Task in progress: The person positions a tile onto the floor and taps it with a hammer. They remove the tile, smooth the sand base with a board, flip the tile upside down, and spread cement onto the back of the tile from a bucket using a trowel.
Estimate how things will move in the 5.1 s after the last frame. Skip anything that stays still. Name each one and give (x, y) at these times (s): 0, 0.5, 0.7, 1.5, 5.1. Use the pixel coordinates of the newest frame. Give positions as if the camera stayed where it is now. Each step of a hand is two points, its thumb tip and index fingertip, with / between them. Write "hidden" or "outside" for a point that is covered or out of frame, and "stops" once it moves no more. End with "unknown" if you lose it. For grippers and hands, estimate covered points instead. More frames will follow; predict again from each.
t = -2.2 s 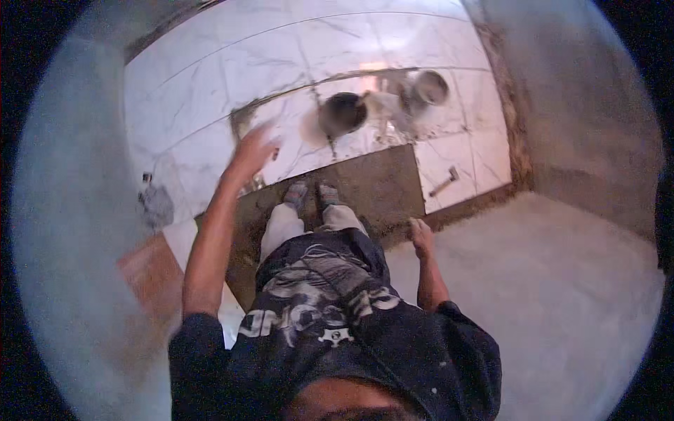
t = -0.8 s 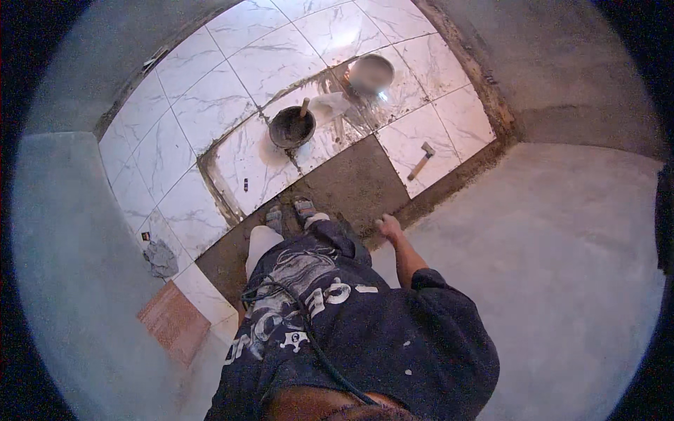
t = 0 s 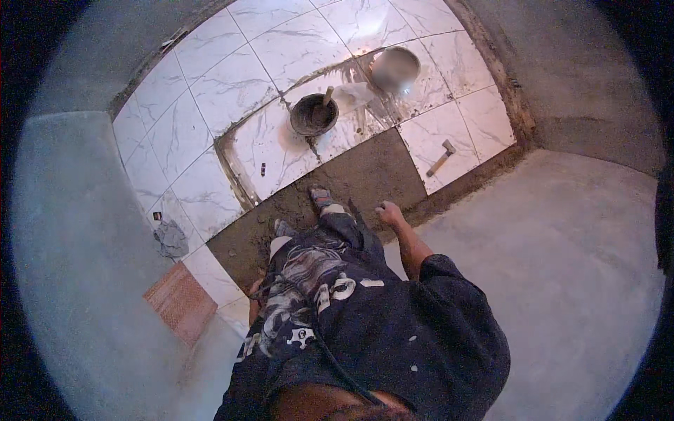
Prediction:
left hand: (263, 277)/(266, 277) (247, 248)/(246, 244) (251, 256)/(251, 253) (311, 287)/(311, 289) (210, 339)/(217, 329)
right hand: (376, 206)/(381, 205) (373, 190)/(376, 188) (375, 209)/(376, 207) (347, 113)/(343, 114) (165, 251)/(167, 250)

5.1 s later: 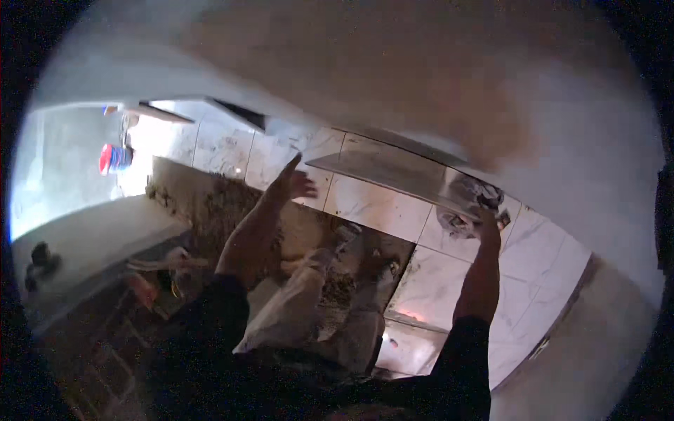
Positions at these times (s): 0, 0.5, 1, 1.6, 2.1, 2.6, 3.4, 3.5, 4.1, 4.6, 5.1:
white marble-pattern tile with terracotta back: (395, 177) (387, 202) (357, 296) (348, 375) (336, 383) (332, 380) (344, 382) (347, 377) (350, 385) (364, 365) (363, 368)
left hand: (308, 150)/(316, 169) (322, 180)/(331, 177) (339, 281)/(341, 268) (355, 388)/(362, 379) (379, 382)/(380, 371) (383, 404)/(379, 394) (393, 416)/(386, 407) (396, 409)/(389, 399) (403, 412)/(395, 401) (404, 398)/(393, 390) (407, 399)/(395, 392)
right hand: (479, 213)/(476, 211) (469, 237)/(474, 234) (401, 360)/(407, 351) (312, 377)/(313, 376) (289, 363)/(280, 356) (268, 328)/(257, 314) (269, 312)/(259, 292) (274, 306)/(265, 286) (302, 284)/(298, 262) (323, 262)/(319, 240) (323, 262)/(320, 239)

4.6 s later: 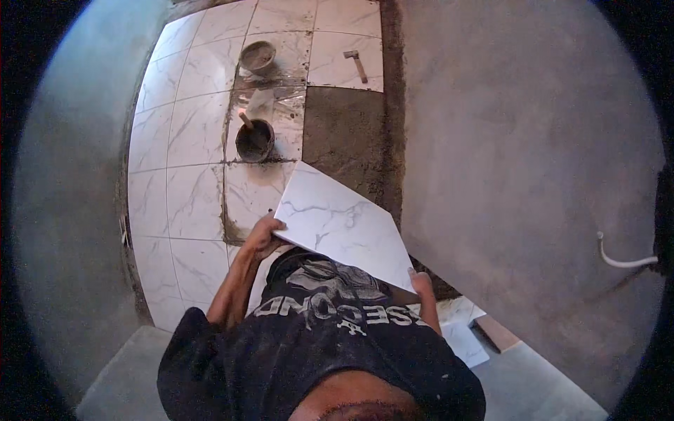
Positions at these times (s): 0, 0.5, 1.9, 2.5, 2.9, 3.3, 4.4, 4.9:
white marble-pattern tile with terracotta back: (340, 224) (341, 227) (343, 198) (355, 181) (355, 177) (355, 177) (349, 176) (356, 180)
left hand: (282, 224)/(293, 213) (281, 226)/(291, 215) (280, 224)/(286, 211) (296, 209)/(301, 194) (296, 209)/(303, 202) (301, 214)/(306, 211) (291, 212)/(294, 209) (296, 213)/(297, 209)
right hand: (409, 266)/(417, 275) (410, 269)/(418, 279) (414, 234)/(419, 241) (424, 218)/(427, 220) (412, 220)/(417, 225) (411, 207)/(414, 211) (408, 206)/(407, 207) (406, 211)/(407, 210)

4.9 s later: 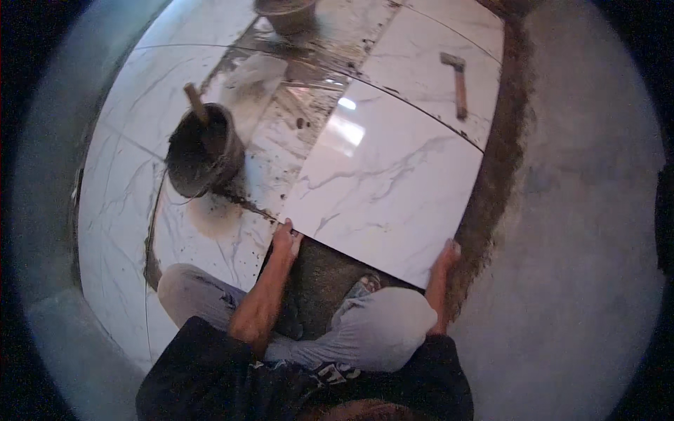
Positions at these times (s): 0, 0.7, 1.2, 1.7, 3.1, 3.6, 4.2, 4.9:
white marble-pattern tile with terracotta back: (381, 181) (369, 183) (365, 188) (365, 183) (363, 194) stops
left hand: (282, 218)/(284, 212) (275, 226)/(277, 227) (277, 225)/(278, 230) (303, 191)/(294, 161) (279, 193)/(299, 154) stops
right hand: (443, 235)/(443, 234) (434, 238)/(436, 236) (436, 238)/(437, 238) (415, 199)/(437, 182) (442, 158)/(467, 147) (466, 145)/(490, 140) (446, 158)/(461, 149) unknown

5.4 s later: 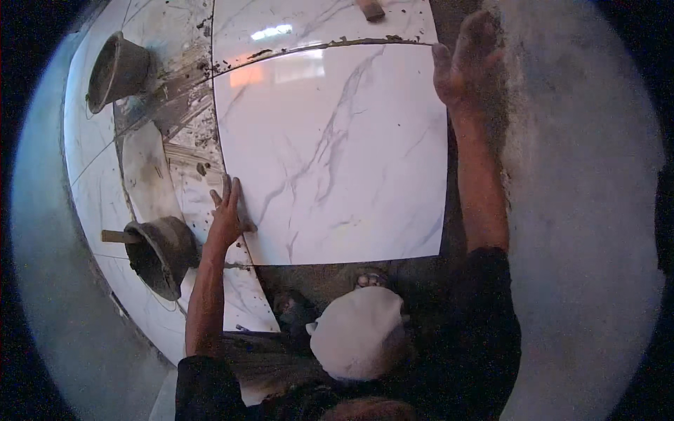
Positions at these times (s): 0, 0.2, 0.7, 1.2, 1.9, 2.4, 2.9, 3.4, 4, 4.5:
left hand: (250, 225)/(235, 175) (250, 222)/(236, 174) (365, 114)/(357, 82) (413, 82)/(403, 50) (402, 73)/(398, 52) (398, 73)/(396, 53) (398, 73)/(398, 52) (367, 174)/(364, 129) (348, 167)/(356, 130) (256, 244)/(249, 217)
right hand: (415, 54)/(444, 23) (412, 51)/(435, 25) (421, 38)/(443, 24) (431, 43)/(440, 28) (422, 44)/(442, 19) (411, 79)/(421, 58) (410, 65)/(425, 44) (415, 80)/(430, 62) (423, 215)/(445, 191) (411, 204)/(423, 183)

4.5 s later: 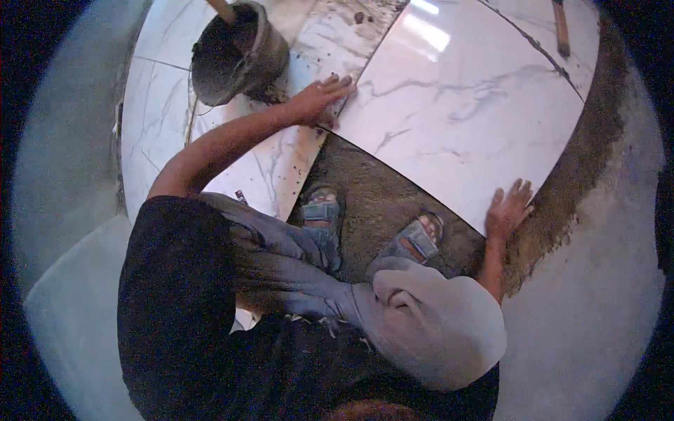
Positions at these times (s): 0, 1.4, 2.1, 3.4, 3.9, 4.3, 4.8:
white marble-pattern tile with terracotta back: (463, 111) (473, 103) (476, 107) (484, 103) stops
hammer with wooden handle: hidden hidden hidden (574, 36) (620, 112) (608, 109) (596, 142)
left hand: (344, 113)/(366, 81) (350, 138)/(344, 127) (347, 127)/(346, 135) (392, 70)/(411, 26) (392, 66)/(416, 25) stops
right hand: (509, 189)/(529, 179) (501, 246)/(502, 241) (514, 237)/(520, 231) (560, 42)/(561, 47) (601, 123)/(611, 132) (588, 120)/(599, 124) (566, 159)/(582, 165)

